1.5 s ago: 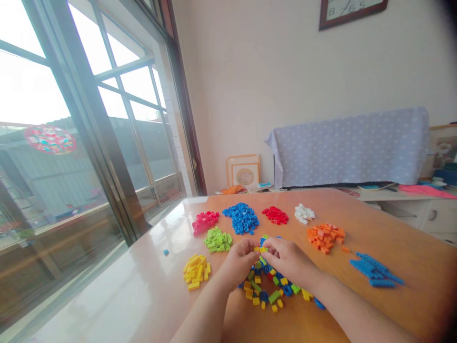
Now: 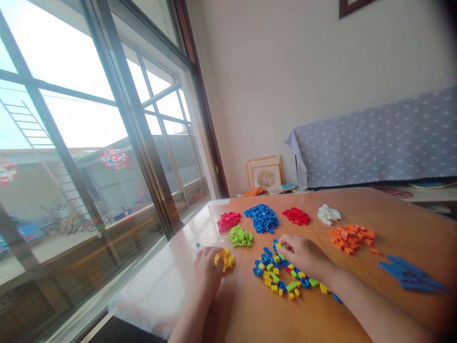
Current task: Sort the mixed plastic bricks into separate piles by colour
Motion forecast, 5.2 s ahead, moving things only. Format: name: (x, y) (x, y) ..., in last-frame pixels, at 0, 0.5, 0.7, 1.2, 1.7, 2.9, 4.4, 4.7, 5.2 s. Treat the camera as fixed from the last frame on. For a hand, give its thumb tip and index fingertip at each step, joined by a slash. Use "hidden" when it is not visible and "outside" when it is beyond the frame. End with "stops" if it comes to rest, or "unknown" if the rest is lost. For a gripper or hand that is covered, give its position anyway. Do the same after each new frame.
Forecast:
small yellow brick: (278, 246) (273, 252) (276, 255) hidden hidden hidden hidden hidden hidden
left hand: (220, 258)/(223, 252) (261, 258)/(263, 250) (271, 265)/(274, 257) (252, 258)/(253, 254) (219, 259)/(219, 254) (268, 259)/(272, 253) (253, 238)/(255, 240) (247, 240)/(251, 241) (257, 244)/(263, 246)
right hand: (282, 249)/(282, 249) (276, 255)/(275, 254) (274, 260)/(277, 261) (275, 260)/(276, 259) (278, 255)/(279, 260) (290, 236)/(293, 244) stops

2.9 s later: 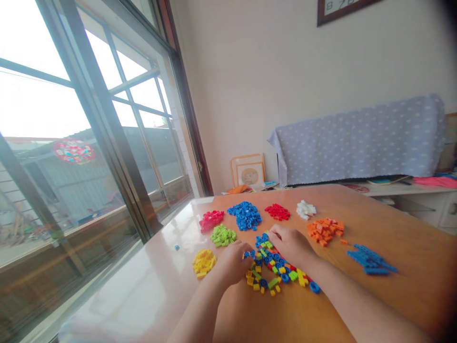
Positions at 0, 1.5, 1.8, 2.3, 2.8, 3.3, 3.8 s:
left hand: (250, 258)/(254, 252) (236, 237)/(238, 239) (230, 240)/(234, 240) (240, 243)/(246, 245) (238, 243)/(242, 242) (248, 246)/(253, 243) (251, 231)/(256, 240)
right hand: (272, 233)/(275, 242) (273, 235)/(277, 244) (273, 235)/(277, 244) (273, 234)/(275, 242) (276, 232)/(277, 239) (285, 237)/(284, 239) (278, 243)/(273, 246)

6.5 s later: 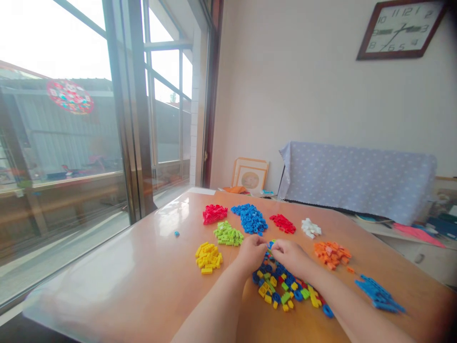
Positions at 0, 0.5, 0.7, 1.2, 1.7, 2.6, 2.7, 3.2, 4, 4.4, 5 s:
left hand: (264, 246)/(265, 246) (221, 221)/(226, 220) (222, 222)/(228, 221) (253, 231)/(256, 233) (273, 262)/(277, 258) (278, 264)/(283, 260) (276, 262)/(282, 260) (272, 256)/(278, 252) (268, 254)/(274, 251) (267, 253)/(275, 249) (264, 252)/(271, 250)
right hand: (276, 253)/(276, 259) (249, 241)/(250, 245) (244, 235)/(246, 242) (289, 240)/(283, 236) (292, 260)/(280, 253) (296, 268)/(293, 263) (295, 265)/(292, 262) (298, 267)/(290, 258) (296, 264)/(290, 262) (302, 258)/(294, 256) (296, 267)/(294, 266)

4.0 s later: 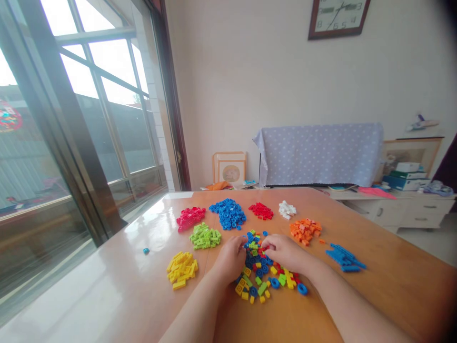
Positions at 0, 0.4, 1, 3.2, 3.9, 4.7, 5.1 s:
left hand: (243, 250)/(249, 245) (241, 250)/(249, 243) (239, 248)/(247, 245) (238, 253)/(246, 241) (237, 252)/(245, 240) (240, 247)/(243, 240) (238, 245)/(242, 237)
right hand: (270, 253)/(264, 252) (275, 245)/(269, 245) (270, 256)/(269, 255) (263, 236)/(263, 236) (249, 224)/(246, 221) (253, 230)/(251, 230) (249, 230)/(250, 234)

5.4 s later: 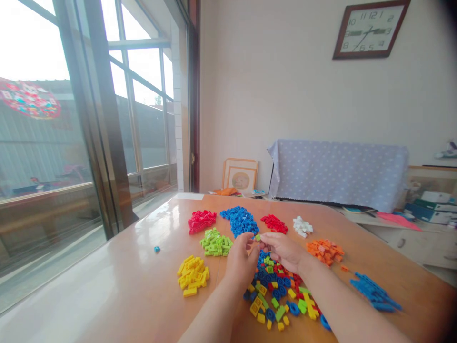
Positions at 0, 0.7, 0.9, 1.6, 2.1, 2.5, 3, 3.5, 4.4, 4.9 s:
small lime green brick: (258, 238) (251, 242) (250, 241) (228, 239) hidden hidden hidden hidden hidden hidden
left hand: (257, 247)/(254, 238) (251, 247)/(253, 242) (243, 240)/(244, 235) (205, 230)/(210, 228) (238, 230)/(239, 232) (256, 239)/(255, 243) (249, 240)/(254, 245) (263, 249)/(265, 248) (267, 244)/(266, 243) (260, 239)/(264, 241)
right hand: (260, 238)/(260, 244) (255, 246)/(252, 242) (252, 244)/(250, 243) (230, 242)/(229, 238) (276, 257)/(273, 257) (290, 255)/(289, 260) (299, 247)/(302, 259) (290, 260)/(290, 259) (303, 264)/(295, 263) (288, 274)/(282, 270)

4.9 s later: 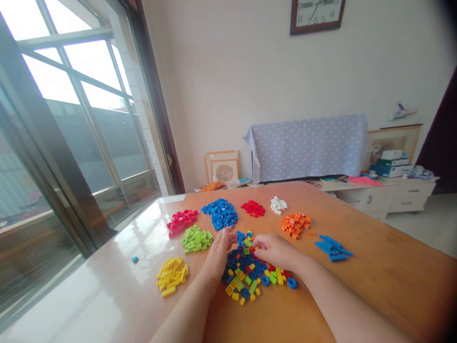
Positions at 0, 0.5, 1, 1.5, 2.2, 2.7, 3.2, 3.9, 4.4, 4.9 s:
small red brick: (255, 248) (266, 236) (248, 245) (248, 250) (249, 251) (251, 250) (246, 238) (244, 239) stops
left hand: (225, 230)/(234, 229) (239, 238)/(239, 237) (250, 253)/(252, 248) (245, 252)/(245, 251) (244, 254)/(247, 252) (243, 253)/(245, 252) (247, 246)/(246, 244) stops
right hand: (259, 253)/(255, 251) (268, 239)/(266, 239) (251, 249)/(250, 249) (258, 254)/(253, 254) (257, 254)/(256, 254) (259, 253)/(258, 253) (250, 236)/(251, 242) (248, 241)/(248, 241) (246, 242)/(247, 241) unknown

